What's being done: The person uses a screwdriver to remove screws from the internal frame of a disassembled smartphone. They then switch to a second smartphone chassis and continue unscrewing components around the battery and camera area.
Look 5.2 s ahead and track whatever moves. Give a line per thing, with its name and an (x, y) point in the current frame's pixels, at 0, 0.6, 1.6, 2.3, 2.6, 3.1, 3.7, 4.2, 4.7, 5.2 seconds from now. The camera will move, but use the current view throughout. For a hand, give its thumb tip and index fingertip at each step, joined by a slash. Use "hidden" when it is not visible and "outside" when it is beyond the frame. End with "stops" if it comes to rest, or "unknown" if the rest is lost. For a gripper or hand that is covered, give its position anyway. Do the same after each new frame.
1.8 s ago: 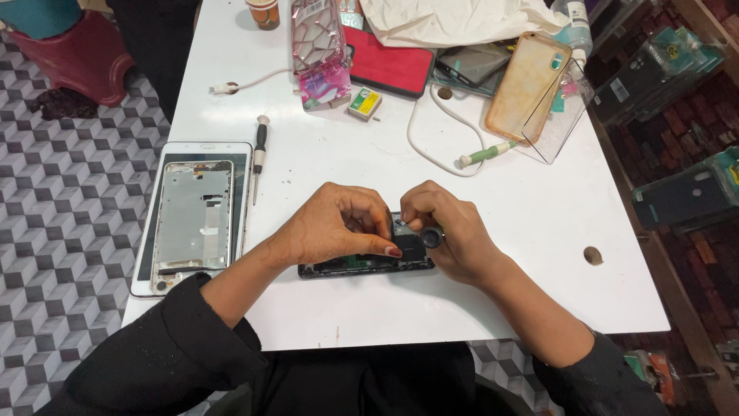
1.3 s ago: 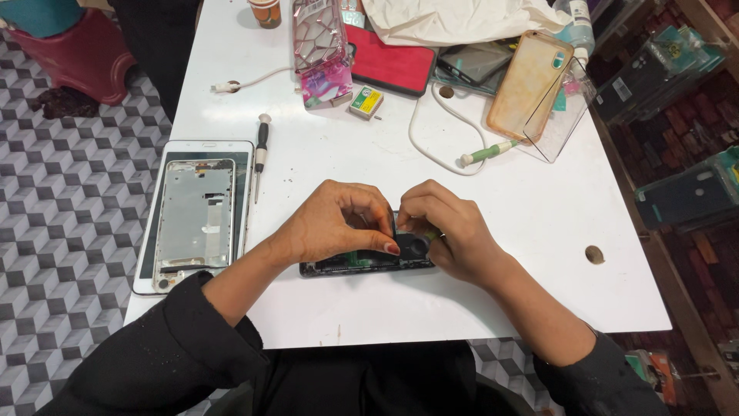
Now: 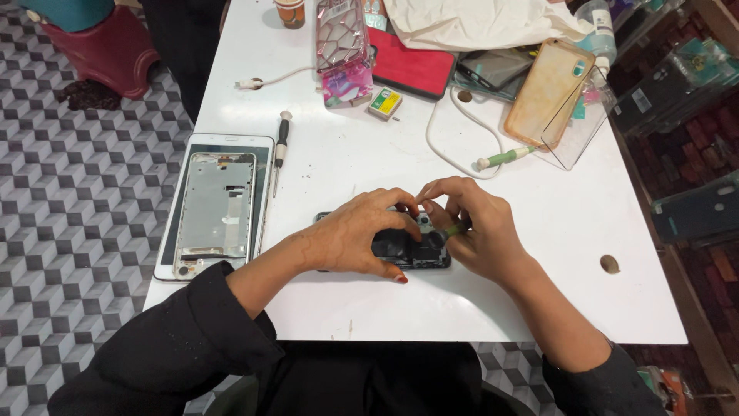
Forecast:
black and green screwdriver: (450, 231) (452, 230) (449, 229) (449, 228) (455, 227) (473, 203) (456, 225) (466, 229) (463, 203) (456, 215)
left hand: (402, 285)/(413, 245) (401, 284)/(411, 246) (400, 284)/(411, 245) (401, 284)/(411, 245) (402, 283)/(411, 245) (402, 282)/(412, 242) (400, 289)/(409, 219) stops
right hand: (431, 207)/(431, 193) (429, 207)/(431, 195) (430, 206)/(429, 195) (428, 204)/(430, 195) (432, 202)/(437, 189) (445, 190)/(450, 178) (448, 222)/(446, 204) (463, 242)/(450, 225) (454, 218)/(456, 212) (448, 232)/(449, 219)

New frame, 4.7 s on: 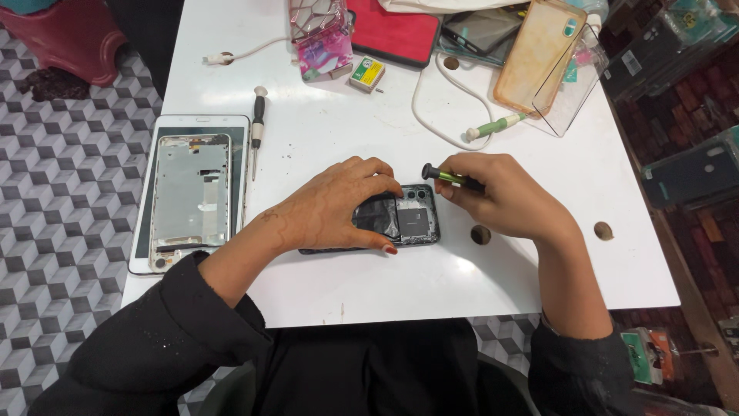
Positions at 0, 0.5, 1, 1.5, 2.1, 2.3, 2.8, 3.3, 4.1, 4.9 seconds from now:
black and green screwdriver: (450, 178) (443, 191) (442, 197) (469, 152) (463, 162) (463, 162) (460, 169) (462, 175) (463, 174) (469, 186)
left hand: (392, 256)/(398, 197) (392, 259)/(398, 198) (391, 258)/(397, 199) (390, 259)/(396, 199) (390, 256)/(396, 197) (390, 255)/(396, 198) (390, 257)/(396, 198) (389, 256)/(395, 198) (390, 257)/(396, 199) (265, 122)/(264, 121)
right hand: (442, 194)/(443, 187) (435, 209)/(437, 195) (441, 209)/(436, 196) (455, 156)/(454, 142) (470, 156)/(495, 133) (470, 156)/(494, 133) (468, 164)/(490, 142) (468, 172)/(494, 155) (466, 187)/(492, 159) (465, 185)/(501, 173)

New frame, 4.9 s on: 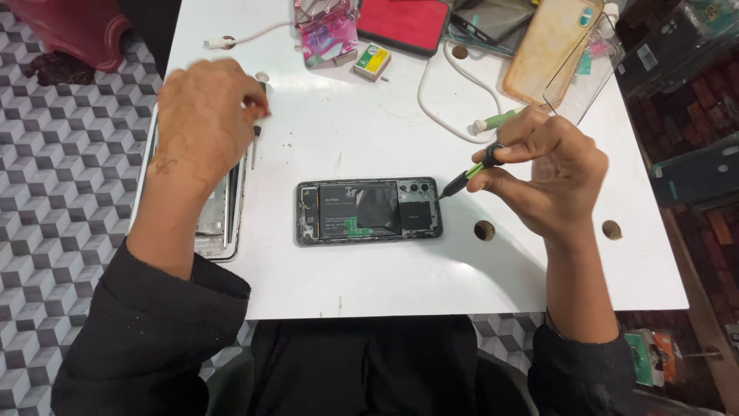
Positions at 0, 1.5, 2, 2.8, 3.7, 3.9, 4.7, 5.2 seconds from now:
black and green screwdriver: (470, 173) (459, 164) (463, 160) (446, 150) (448, 168) stops
black and white screwdriver: (257, 120) (257, 120) hidden hidden (256, 80) (256, 79) (263, 149) (246, 78)
left hand: (264, 106)/(262, 105) (273, 136)/(288, 117) (266, 85)/(274, 85) (281, 105)/(277, 107) (277, 120)/(273, 122) (275, 120)/(270, 117) (273, 122)/(271, 121) (270, 134)/(266, 117)
right hand: (466, 173)/(504, 160) (450, 171)/(498, 144) (446, 186)/(492, 137) (437, 167)/(460, 116) (444, 173)/(468, 144) (436, 182)/(457, 146) (443, 178)/(457, 139) (444, 179)/(456, 139)

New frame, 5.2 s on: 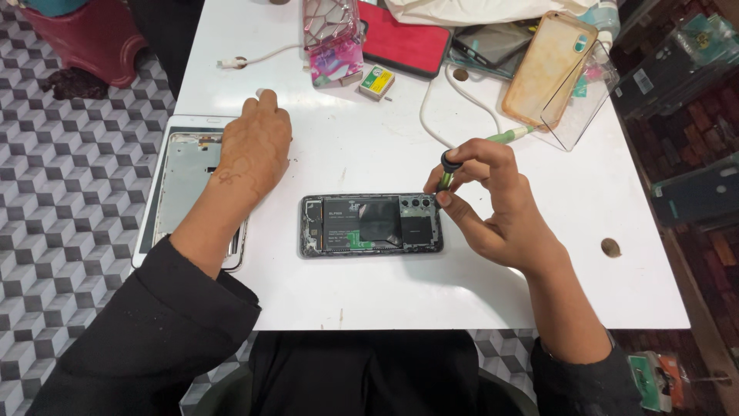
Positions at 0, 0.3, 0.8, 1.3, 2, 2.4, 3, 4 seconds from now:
black and green screwdriver: (446, 179) (445, 178) (448, 183) (458, 180) (478, 174) (495, 147) (401, 142) (404, 170)
black and white screwdriver: (261, 95) (263, 98) hidden hidden hidden (255, 115) stops
left hand: (279, 148)/(276, 131) (281, 159)/(279, 135) (277, 144)/(279, 128) (290, 117)/(276, 114) (287, 106)/(279, 113) (311, 106)/(304, 122) (353, 144)/(350, 146) (360, 171)/(353, 172)
right hand: (445, 192)/(456, 154) (448, 194)/(451, 169) (451, 188)/(462, 163) (462, 178)/(484, 165) (468, 162)/(522, 150) (492, 140)/(507, 126) (362, 141)/(363, 129) (360, 165)/(363, 159)

